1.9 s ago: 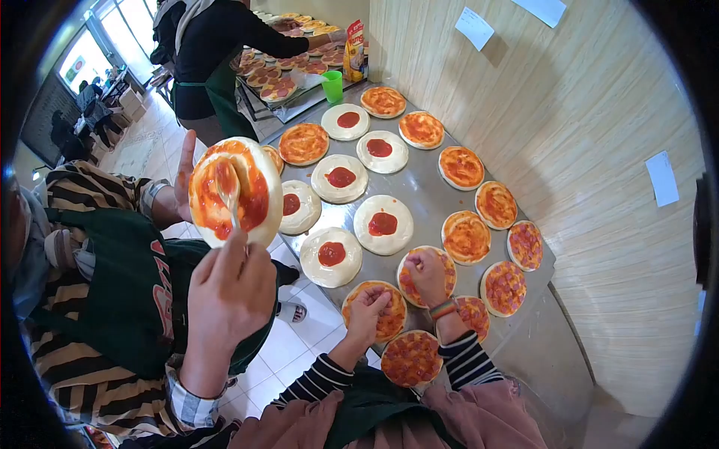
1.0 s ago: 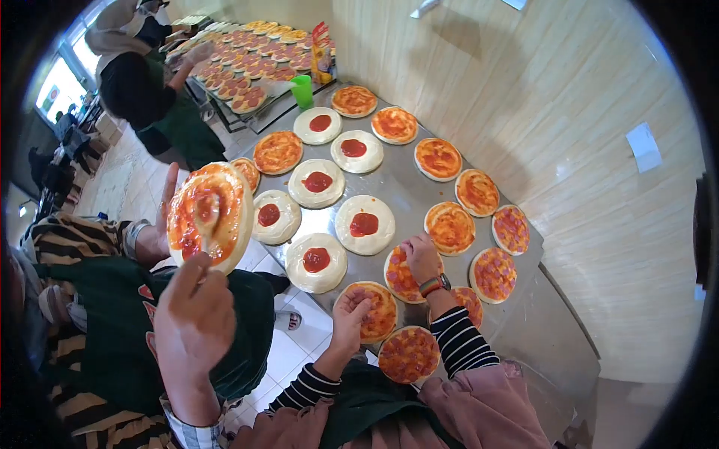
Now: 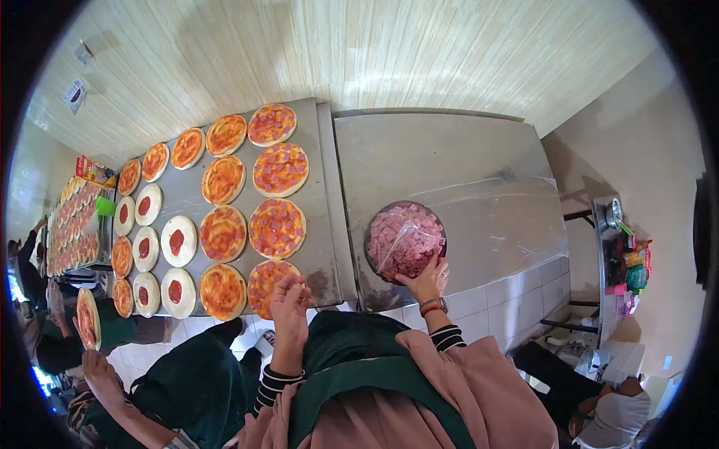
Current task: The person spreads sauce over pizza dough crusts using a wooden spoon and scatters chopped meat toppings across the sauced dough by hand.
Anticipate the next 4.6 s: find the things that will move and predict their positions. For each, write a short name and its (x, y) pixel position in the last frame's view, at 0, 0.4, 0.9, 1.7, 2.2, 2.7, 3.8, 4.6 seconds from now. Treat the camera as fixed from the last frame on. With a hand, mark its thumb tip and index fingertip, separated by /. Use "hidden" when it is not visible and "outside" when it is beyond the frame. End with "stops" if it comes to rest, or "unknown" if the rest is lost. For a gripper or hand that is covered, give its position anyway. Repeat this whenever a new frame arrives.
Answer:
handful of chopped pink meat: hidden hidden hidden (428, 264) (350, 276) (230, 296) (201, 302) (210, 312)
left hand: (295, 286)/(291, 276) (306, 290)/(301, 280) (315, 287)/(310, 278) (384, 252)/(395, 255) (349, 257)/(359, 255) (221, 281)/(227, 280) (189, 290)/(194, 282) (200, 302)/(206, 294)
right hand: (401, 277)/(440, 253) (403, 267)/(433, 250) (407, 263)/(421, 251) (418, 266)/(425, 256) (361, 277)/(350, 264) (235, 229)/(237, 222) (189, 289)/(185, 282) (206, 229)/(207, 226)

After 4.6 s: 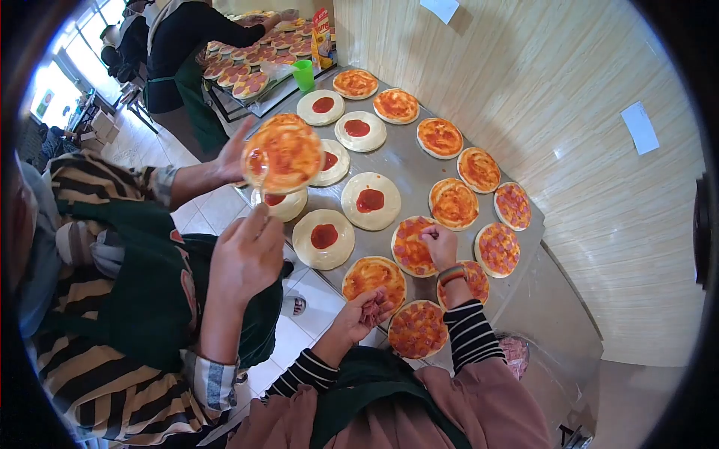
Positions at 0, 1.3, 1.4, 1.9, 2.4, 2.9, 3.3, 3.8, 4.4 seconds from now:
handful of chopped pink meat: (374, 309) (387, 306) (386, 306) (382, 304) (393, 301) (392, 295) (398, 299) (400, 302) (386, 302)
left hand: (373, 292)/(383, 290) (394, 289)/(398, 285) (392, 288)/(395, 284) (386, 286)/(388, 282) (396, 283)/(398, 281) (383, 278)/(401, 278) (388, 277)/(408, 285) (397, 284)/(413, 290) (385, 286)/(399, 285)
right hand: (424, 234)/(425, 232) (409, 281)/(410, 280) (426, 259)/(427, 259) (437, 228)/(442, 229) (412, 279)/(412, 275) (442, 247)/(443, 244) (403, 294)/(404, 284) (409, 293)/(410, 286) (428, 256)/(430, 254)

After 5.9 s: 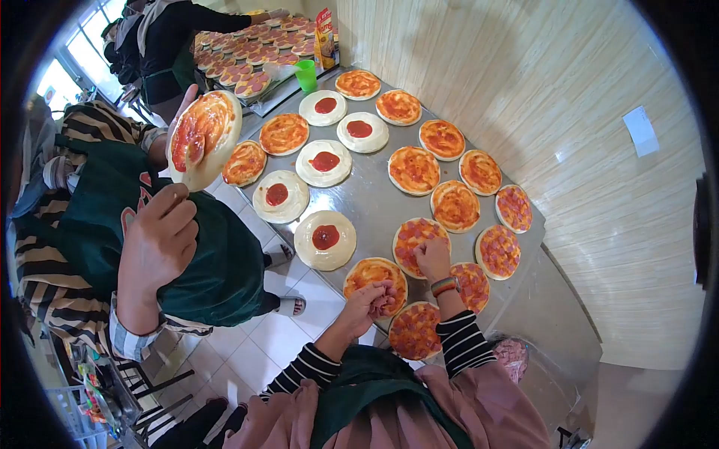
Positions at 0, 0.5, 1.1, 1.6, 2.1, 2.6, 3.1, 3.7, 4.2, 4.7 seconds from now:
handful of chopped pink meat: (380, 302) (386, 302) (386, 301) (385, 302) (380, 311) (356, 346) (364, 338) (338, 319) (351, 320) (339, 317)
left hand: (381, 288)/(390, 284) (388, 287)/(399, 283) (385, 287)/(398, 283) (385, 286)/(397, 279) (383, 297)/(392, 290) (355, 327)/(360, 324) (368, 318)/(373, 319) (344, 302)/(352, 302) (357, 306)/(368, 306) (340, 305)/(358, 305)
right hand: (418, 249)/(423, 250) (398, 292)/(398, 283) (427, 250)/(429, 248) (399, 277)/(400, 269) (410, 282)/(411, 274) (398, 271)/(403, 267) (399, 303)/(400, 298) (402, 290)/(407, 288) (397, 310)/(401, 308) (399, 305)/(402, 304)

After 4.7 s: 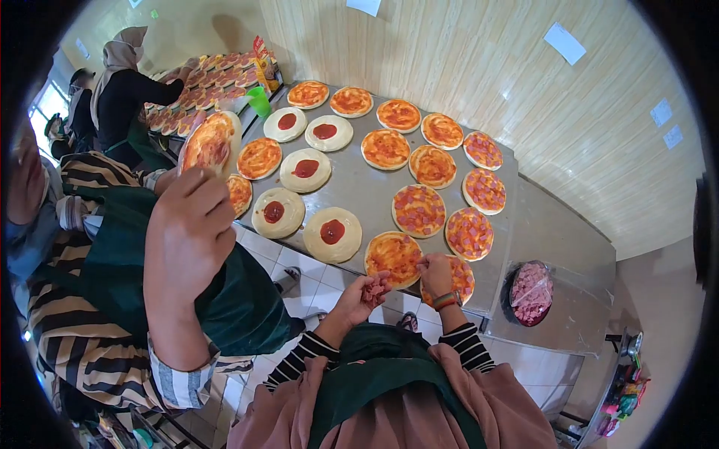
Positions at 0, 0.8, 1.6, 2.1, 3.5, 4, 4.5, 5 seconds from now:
handful of chopped pink meat: (374, 292) (379, 294) (369, 283) (372, 282) (348, 286) (357, 280) (353, 279) (361, 279)
left hand: (371, 280)/(386, 275) (380, 282)/(395, 277) (362, 268)/(383, 262) (372, 268)/(384, 264) (345, 268)/(352, 267) (355, 265)/(362, 265) (344, 269)/(363, 258) (356, 266)/(370, 260)
right hand: (419, 265)/(422, 262) (405, 251)/(406, 249) (384, 252)/(383, 247) (388, 262)/(389, 257) (381, 237)/(381, 235) (364, 262)/(363, 259) (374, 241)/(376, 238) (364, 273)/(365, 264)

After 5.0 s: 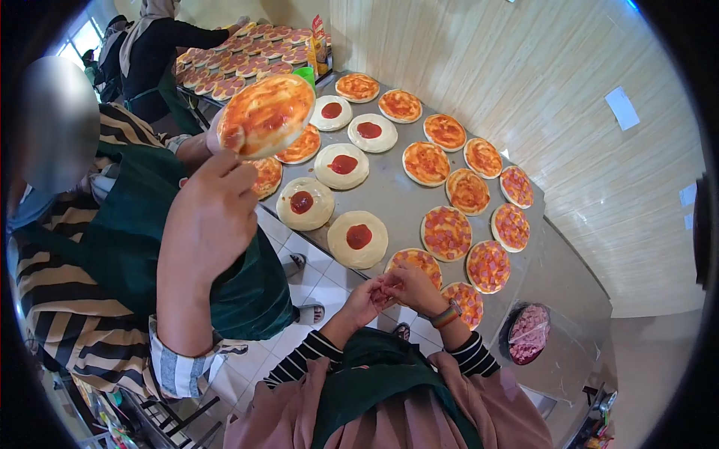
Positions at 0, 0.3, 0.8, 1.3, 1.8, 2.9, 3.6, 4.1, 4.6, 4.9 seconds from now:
handful of chopped pink meat: (382, 294) (382, 297) (370, 297) (371, 297) (366, 304) (381, 304) (411, 314) (449, 369) (476, 409) (473, 424)
left hand: (380, 280)/(395, 277) (385, 285)/(394, 281) (372, 282)/(377, 280) (375, 279)/(379, 280) (371, 288)/(372, 288) (382, 289)/(397, 288) (423, 299)/(428, 297) (469, 338)/(475, 340) (479, 415)/(483, 413) (470, 429)/(478, 425)
right hand: (388, 290)/(391, 281) (401, 279)/(402, 277) (396, 269)/(396, 273) (404, 264)/(403, 264) (396, 270)/(397, 264) (395, 302)/(394, 293) (432, 308)/(432, 303) (481, 356)/(484, 352) (493, 432)/(500, 430) (481, 443)/(482, 442)

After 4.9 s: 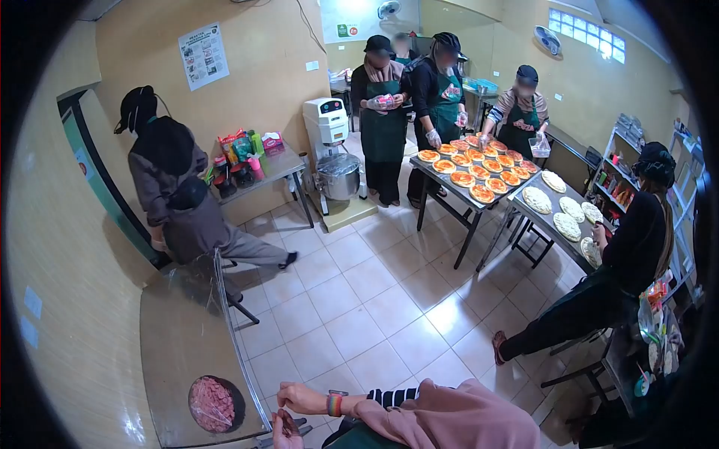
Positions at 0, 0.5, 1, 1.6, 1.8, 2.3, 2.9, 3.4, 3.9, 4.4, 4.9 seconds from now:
handful of chopped pink meat: (288, 424) (293, 442) outside outside outside outside outside outside outside outside outside
left hand: (292, 422)/(284, 412) (281, 436)/(279, 429) outside outside outside outside outside outside outside outside outside
right hand: (287, 405)/(284, 404) (283, 430)/(286, 425) outside outside outside outside outside outside outside outside outside

